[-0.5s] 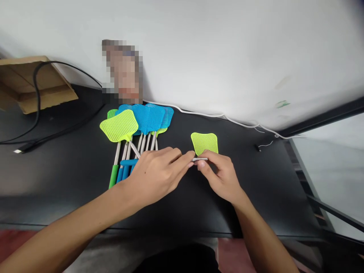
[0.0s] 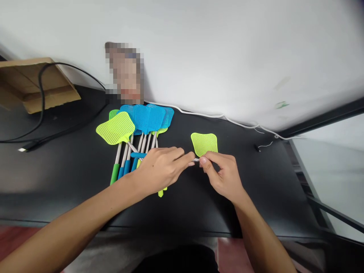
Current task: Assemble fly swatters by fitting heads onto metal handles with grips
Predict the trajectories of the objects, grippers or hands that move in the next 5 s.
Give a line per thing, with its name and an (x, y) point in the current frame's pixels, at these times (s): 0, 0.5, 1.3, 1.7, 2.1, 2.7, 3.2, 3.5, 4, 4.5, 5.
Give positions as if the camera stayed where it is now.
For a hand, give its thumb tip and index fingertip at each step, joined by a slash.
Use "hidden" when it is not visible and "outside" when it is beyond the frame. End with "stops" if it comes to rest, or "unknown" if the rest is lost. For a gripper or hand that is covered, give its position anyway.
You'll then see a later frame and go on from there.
lime mesh swatter head: (205, 145) (205, 145) (205, 145) (205, 145) (205, 145) (205, 145) (205, 145) (205, 145) (201, 144) (215, 136) (215, 139)
metal handle with blue grip: (168, 159) (183, 145) (165, 158) (166, 155) (181, 144) (171, 154) (163, 158) (161, 150) (172, 186) (183, 201) (182, 202)
left hand: (190, 162)/(190, 159) (182, 150)/(180, 147) (189, 161)/(187, 159) (189, 159)/(186, 156) (182, 148)/(180, 147) (185, 154)/(184, 152) (190, 160)/(188, 159) (179, 145)/(181, 142) (192, 152)/(195, 163) (204, 174)/(198, 180) (200, 182)/(196, 181)
right hand: (202, 158)/(204, 172) (245, 137)/(239, 152) (200, 156)/(203, 168) (200, 153)/(201, 167) (241, 137)/(235, 155) (219, 146)/(216, 162) (193, 160)/(194, 166) (211, 143)/(215, 142) (206, 148)/(212, 151) (215, 149)/(216, 152) (215, 153)/(214, 156)

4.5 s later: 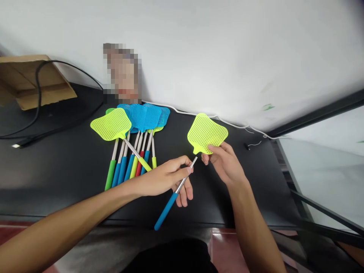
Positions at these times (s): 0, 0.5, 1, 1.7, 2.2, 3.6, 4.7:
lime mesh swatter head: (207, 134) (207, 137) (208, 138) (212, 136) (208, 138) (203, 136) (172, 104)
metal handle with blue grip: (176, 193) (177, 195) (182, 195) (174, 188) (173, 190) (173, 189) (176, 160)
left hand: (196, 168)/(191, 174) (193, 177)/(189, 176) (196, 173)/(193, 176) (194, 164)/(193, 174) (194, 163)/(191, 174) (193, 160)/(191, 168) (164, 124)/(166, 134)
right hand: (207, 146)/(208, 149) (207, 150)/(206, 152) (207, 150)/(206, 155) (211, 151)/(211, 159) (205, 152)/(208, 163) (200, 150)/(198, 168) (175, 160)/(178, 170)

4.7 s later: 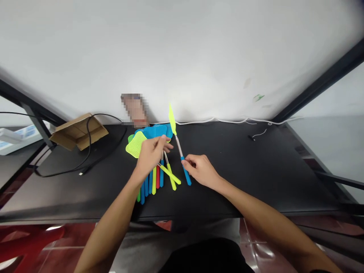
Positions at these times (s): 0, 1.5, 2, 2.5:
lime mesh swatter head: (172, 120) (170, 131) stops
green fly swatter: (139, 174) (130, 170) (131, 167) (179, 125)
right hand: (183, 161)/(188, 170) (128, 181)/(137, 184) (141, 174)/(147, 183) (180, 153)/(186, 157)

